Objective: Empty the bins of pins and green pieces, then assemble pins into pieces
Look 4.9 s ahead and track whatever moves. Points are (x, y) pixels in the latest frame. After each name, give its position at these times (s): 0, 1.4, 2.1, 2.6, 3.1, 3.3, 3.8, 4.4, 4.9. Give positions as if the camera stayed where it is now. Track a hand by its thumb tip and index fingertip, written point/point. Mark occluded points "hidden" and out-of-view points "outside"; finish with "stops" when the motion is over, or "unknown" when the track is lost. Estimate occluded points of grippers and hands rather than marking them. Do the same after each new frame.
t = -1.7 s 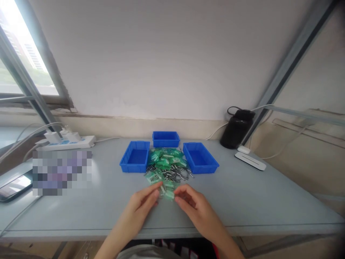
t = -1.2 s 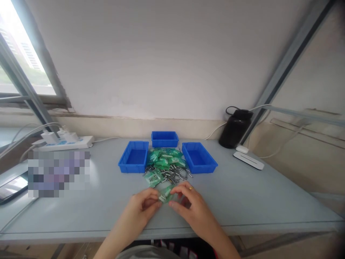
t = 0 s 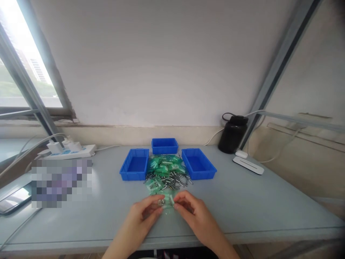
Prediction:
small green plastic bag: (168, 200) (169, 202) (168, 201) (169, 197) (168, 204) (169, 203) (168, 198) (170, 203) (174, 148)
left hand: (163, 208)/(166, 198) (164, 208)/(161, 218) (160, 209)/(162, 191) (165, 224)/(175, 207) (162, 206)/(166, 211) (159, 206)/(165, 200) (162, 218)/(162, 191) (161, 204)/(162, 202) (168, 186)/(167, 189)
right hand: (176, 203)/(174, 204) (175, 203)/(175, 197) (179, 203)/(175, 205) (174, 209)/(171, 210) (175, 203)/(169, 203) (180, 203)/(169, 198) (176, 207)/(168, 198) (176, 206)/(175, 208) (177, 146)/(174, 147)

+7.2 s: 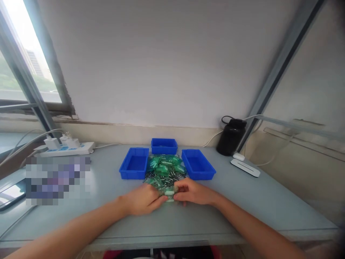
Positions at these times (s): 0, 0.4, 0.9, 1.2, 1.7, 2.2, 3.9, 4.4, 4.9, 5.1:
small green plastic bag: (169, 194) (170, 196) (172, 196) (170, 195) (169, 199) (170, 198) (173, 209) (170, 208) (171, 202) (171, 194)
left hand: (166, 199)/(158, 208) (166, 202)/(156, 205) (169, 200)/(163, 204) (164, 181)/(155, 208) (171, 195)/(162, 193) (172, 197)/(165, 195) (169, 208)/(178, 207) (170, 208)/(178, 207) (170, 203)/(175, 201) (168, 192)/(165, 194)
right hand: (174, 199)/(177, 201) (173, 202)/(183, 204) (174, 201)/(187, 203) (173, 196)/(187, 199) (174, 209)/(181, 200) (172, 203)/(178, 200) unknown

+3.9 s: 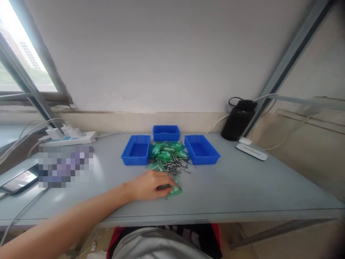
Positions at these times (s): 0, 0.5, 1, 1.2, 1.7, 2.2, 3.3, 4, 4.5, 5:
small green plastic bag: (174, 190) (171, 189) (172, 184) (172, 176) (172, 174) (171, 178) (172, 174) (172, 174) (171, 179) (169, 175)
left hand: (170, 189)/(178, 189) (170, 189)/(179, 188) (170, 185)/(175, 183) (169, 175)/(165, 177) (171, 179)/(161, 178) (170, 184)/(168, 176) (172, 176)/(169, 166) (170, 169)/(169, 174) (170, 186)/(161, 187) (163, 179)/(157, 176)

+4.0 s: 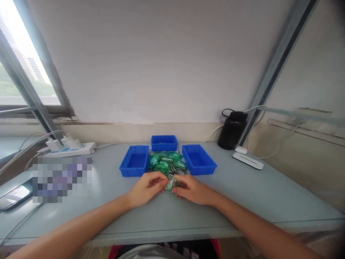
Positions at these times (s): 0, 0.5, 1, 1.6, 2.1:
left hand: (169, 181)/(168, 186) (169, 199)/(160, 201) (162, 192)/(156, 189) (166, 195)/(174, 194) (168, 190)/(169, 183)
right hand: (171, 189)/(175, 192) (174, 197)/(176, 190) (174, 197)/(173, 198) (172, 197)/(177, 199) (173, 189)/(181, 198)

